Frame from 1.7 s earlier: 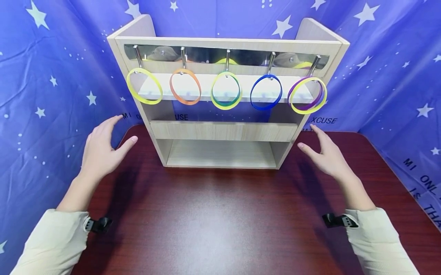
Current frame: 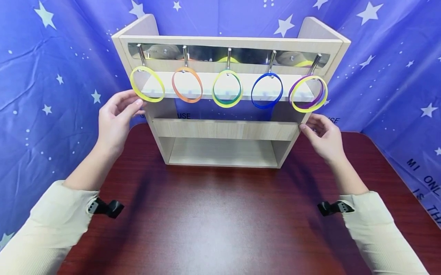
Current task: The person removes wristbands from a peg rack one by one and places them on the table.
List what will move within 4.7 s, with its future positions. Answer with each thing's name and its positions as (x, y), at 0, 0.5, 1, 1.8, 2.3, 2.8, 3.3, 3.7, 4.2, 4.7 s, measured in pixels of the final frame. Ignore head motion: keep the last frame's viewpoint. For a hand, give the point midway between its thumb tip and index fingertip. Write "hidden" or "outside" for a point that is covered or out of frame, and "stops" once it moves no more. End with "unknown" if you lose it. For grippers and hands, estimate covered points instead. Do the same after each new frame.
left hand: (142, 96) (141, 91) (141, 92) (141, 93) (141, 93) (141, 93) (140, 92) (137, 89) stops

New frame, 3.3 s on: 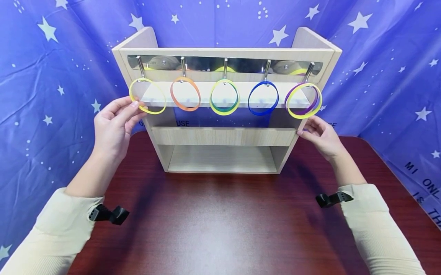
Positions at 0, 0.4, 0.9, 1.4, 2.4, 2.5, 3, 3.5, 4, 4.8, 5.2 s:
yellow wristband: (147, 96) (147, 96) (148, 95) (147, 96) (145, 113) (146, 114) (153, 124) (160, 129) (165, 133) (167, 136) (172, 139)
left hand: (139, 101) (137, 98) (136, 96) (134, 97) (131, 110) (132, 112) (141, 121) (150, 126) (155, 129) (158, 133) (162, 135)

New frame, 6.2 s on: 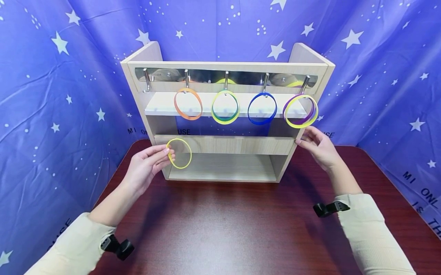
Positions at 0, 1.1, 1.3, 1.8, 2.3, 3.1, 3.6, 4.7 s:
yellow wristband: (179, 154) (179, 164) (178, 166) (179, 172) (179, 177) (177, 184) (177, 188) (173, 194)
left hand: (171, 149) (173, 160) (172, 163) (172, 169) (172, 174) (172, 181) (172, 185) (168, 191)

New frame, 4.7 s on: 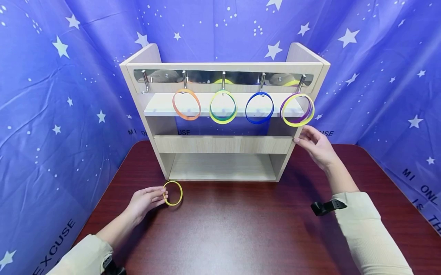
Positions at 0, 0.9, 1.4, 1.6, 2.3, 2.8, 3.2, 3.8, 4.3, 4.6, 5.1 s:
left hand: (168, 191) (167, 198) (165, 199) (165, 198) (165, 193) (167, 178) (167, 161) (173, 144) (170, 128) (172, 120) (177, 110)

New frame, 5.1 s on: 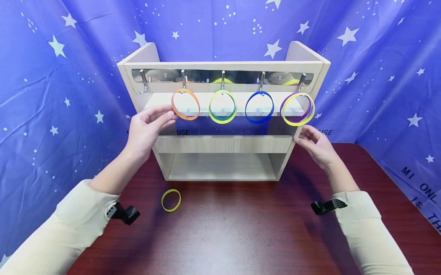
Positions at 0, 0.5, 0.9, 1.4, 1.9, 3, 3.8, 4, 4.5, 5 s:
orange wristband: (185, 104) (186, 105) (186, 105) (185, 106) (180, 101) (174, 116) (180, 140) (183, 145) (185, 155) (187, 164)
left hand: (176, 110) (180, 111) (180, 113) (178, 108) (171, 102) (164, 116) (173, 141) (175, 145) (179, 156) (180, 164)

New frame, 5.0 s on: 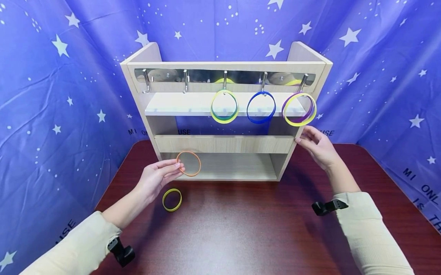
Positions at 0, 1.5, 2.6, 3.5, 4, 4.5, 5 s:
orange wristband: (189, 163) (196, 192) (194, 198) (191, 201) stops
left hand: (182, 164) (190, 193) (188, 197) (183, 171) (190, 150) (203, 133) (209, 120)

